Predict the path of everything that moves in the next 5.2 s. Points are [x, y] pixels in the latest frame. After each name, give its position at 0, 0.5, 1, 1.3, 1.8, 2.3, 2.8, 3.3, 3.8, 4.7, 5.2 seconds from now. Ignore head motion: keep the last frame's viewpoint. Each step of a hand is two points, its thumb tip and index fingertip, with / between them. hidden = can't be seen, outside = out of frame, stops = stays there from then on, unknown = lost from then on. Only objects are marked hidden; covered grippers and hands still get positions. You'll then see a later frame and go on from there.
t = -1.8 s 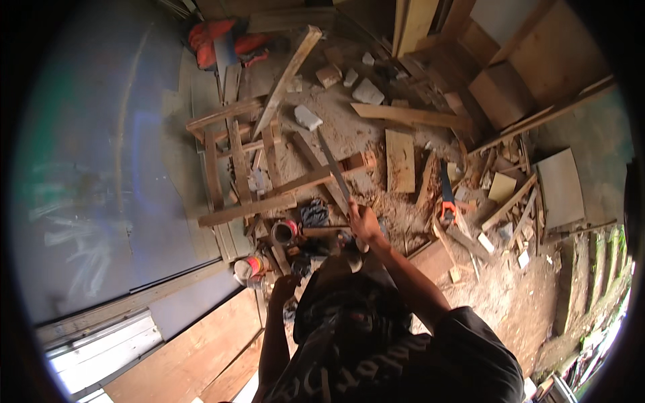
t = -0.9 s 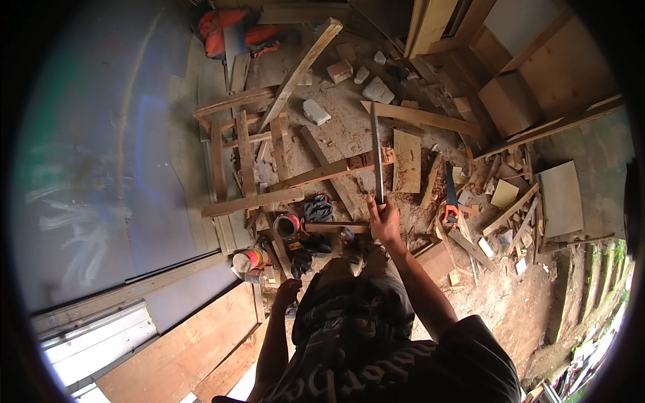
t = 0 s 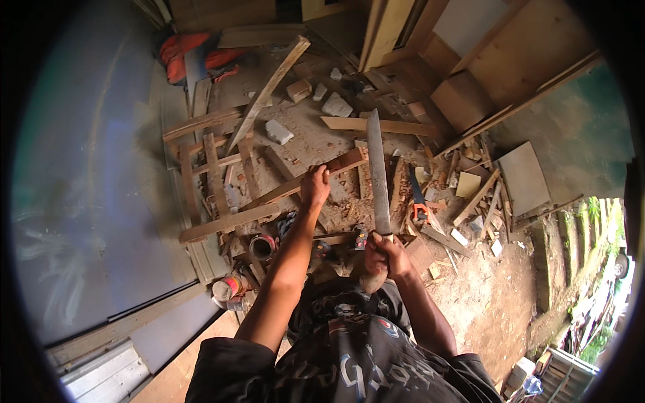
machete with wooden handle: [380, 191] [381, 188] [393, 197] [415, 216] [403, 206] [384, 199] [389, 206] [392, 200] [408, 117] [452, 112] [355, 168]
left hand: [327, 171]/[324, 167] [369, 185]/[373, 187] [315, 172]/[312, 168] [332, 179]/[326, 171] [331, 176]/[323, 176] [329, 173]/[326, 173] [330, 174]/[331, 163] [330, 174]/[327, 165] [300, 225]/[291, 216] [296, 262]/[294, 264] [315, 188]/[304, 174]
right hand: [378, 233]/[378, 248] [376, 245]/[374, 258] [385, 238]/[386, 249] [403, 251]/[403, 261] [394, 245]/[397, 256] [381, 239]/[384, 254] [386, 244]/[390, 258] [387, 240]/[390, 252] [403, 155]/[378, 164] [430, 148]/[395, 158] [356, 201]/[356, 211]

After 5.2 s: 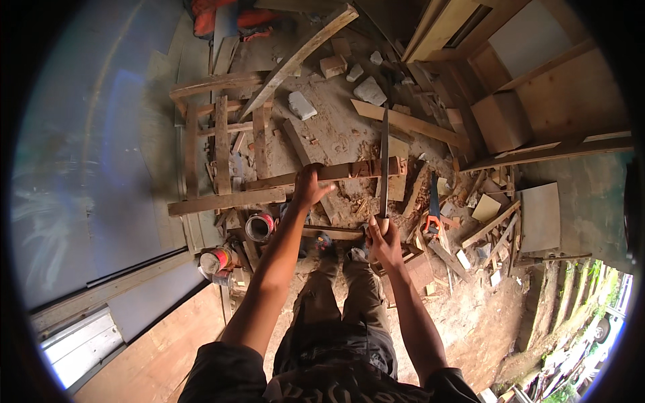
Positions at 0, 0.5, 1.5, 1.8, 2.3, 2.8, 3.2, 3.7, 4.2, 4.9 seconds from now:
machete with wooden handle: [384, 176] [385, 187] [379, 175] [492, 146] [380, 162] [386, 183] [380, 170] [385, 179] [514, 171] [420, 170]
left hand: [331, 183]/[321, 164] [333, 184]/[323, 172] [317, 181]/[307, 170] [313, 184]/[303, 171] [318, 179]/[306, 167] [321, 183]/[311, 172] [316, 182]/[304, 171] [320, 187]/[306, 174] [311, 182]/[298, 171] [315, 183]/[301, 169]
right hand: [376, 217]/[372, 227] [374, 217]/[373, 225] [364, 217]/[369, 225] [423, 196]/[421, 190] [367, 213]/[374, 218] [373, 220]/[376, 228] [368, 220]/[378, 223] [370, 224]/[374, 231] [443, 207]/[439, 214] [404, 211]/[408, 213]

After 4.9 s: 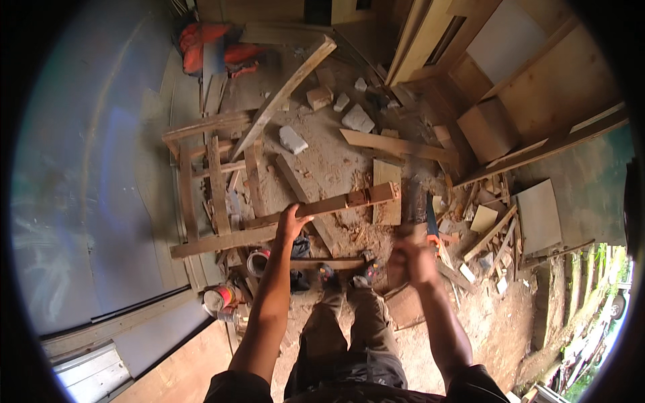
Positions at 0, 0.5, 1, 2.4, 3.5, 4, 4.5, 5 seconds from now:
machete with wooden handle: [413, 196] [378, 199] [516, 254] [435, 262] [533, 199] [387, 188] [375, 200] [397, 208]
left hand: [312, 216]/[298, 204] [316, 217]/[305, 204] [320, 218]/[310, 203] [296, 180]/[299, 179] [329, 211]/[321, 195] [331, 212]/[324, 198] stops
right hand: [401, 239]/[405, 240] [368, 245]/[371, 250] [415, 229]/[415, 227] [408, 300]/[406, 310] [427, 214]/[422, 222] [370, 237]/[371, 240] [367, 245]/[367, 253] [395, 238]/[394, 246]

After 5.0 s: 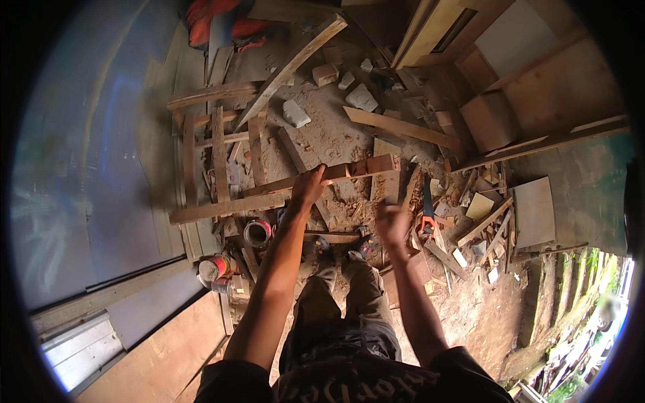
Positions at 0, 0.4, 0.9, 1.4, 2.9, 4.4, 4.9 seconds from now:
machete with wooden handle: [393, 176] [438, 141] [366, 183] [373, 175] [367, 179] [377, 192] [510, 224]
left hand: [332, 182]/[324, 165] [326, 184]/[318, 168] [328, 183]/[319, 167] [330, 185]/[321, 171] [331, 191]/[321, 175] [333, 197]/[326, 182] [335, 191]/[327, 176]
right hand: [390, 205]/[389, 213] [402, 182]/[400, 195] [359, 217]/[360, 225] [370, 210]/[371, 219] [361, 222]/[362, 231] [364, 229]/[367, 237] [429, 201]/[423, 212]

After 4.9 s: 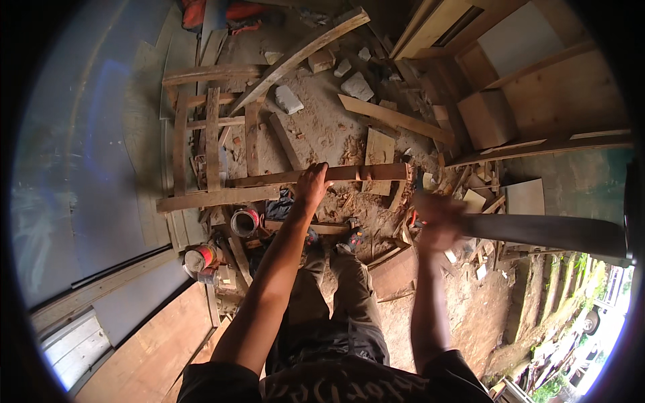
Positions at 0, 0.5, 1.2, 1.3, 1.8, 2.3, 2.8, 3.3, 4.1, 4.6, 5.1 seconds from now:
machete with wooden handle: [519, 230] [443, 146] [498, 129] [548, 182] [376, 184] [361, 193] [486, 150] [441, 265] [423, 194] [388, 177] [423, 202]
wooden chair frame: [252, 141] [249, 143] [244, 146] [238, 150] [248, 143] [248, 145] [248, 146] [248, 145] [283, 150] [313, 140] [282, 145]
left hand: [332, 181]/[323, 164] [329, 181]/[321, 168] [322, 179]/[312, 167] [318, 181]/[307, 169] [324, 182]/[313, 168] [328, 183]/[317, 164] [328, 190]/[313, 169] [344, 198]/[348, 174] [334, 194]/[326, 187] [366, 174]/[366, 161] [289, 213]/[279, 201]
right hand: [438, 199]/[430, 210] [404, 196]/[399, 210] [442, 174]/[432, 180] [489, 161]/[472, 159] [375, 215]/[380, 220] [353, 227]/[354, 234] [406, 204]/[406, 206] [416, 292]/[415, 300] [426, 217]/[401, 228] [391, 208]/[369, 223] [423, 228]/[401, 239]

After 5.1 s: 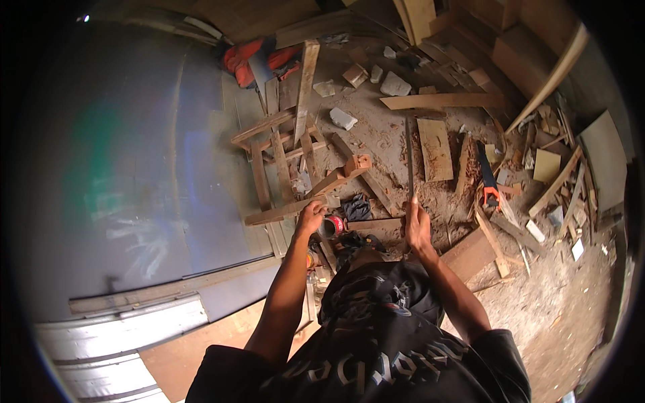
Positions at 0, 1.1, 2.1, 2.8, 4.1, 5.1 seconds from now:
machete with wooden handle: [411, 173] [369, 179] [364, 128] [374, 122] [368, 162] hidden
wooden chair frame: [309, 161] [296, 165] [295, 169] [296, 168] stops
left hand: [326, 208]/[320, 201] [357, 187]/[352, 171] [354, 188]/[350, 176] [359, 190]/[351, 180] [353, 191]/[347, 182] [358, 194]/[352, 182]
right hand: [415, 197]/[402, 213] [368, 199]/[370, 217] [376, 169]/[372, 177] [381, 162]/[385, 172] [371, 190]/[378, 207] [388, 206]/[389, 221]

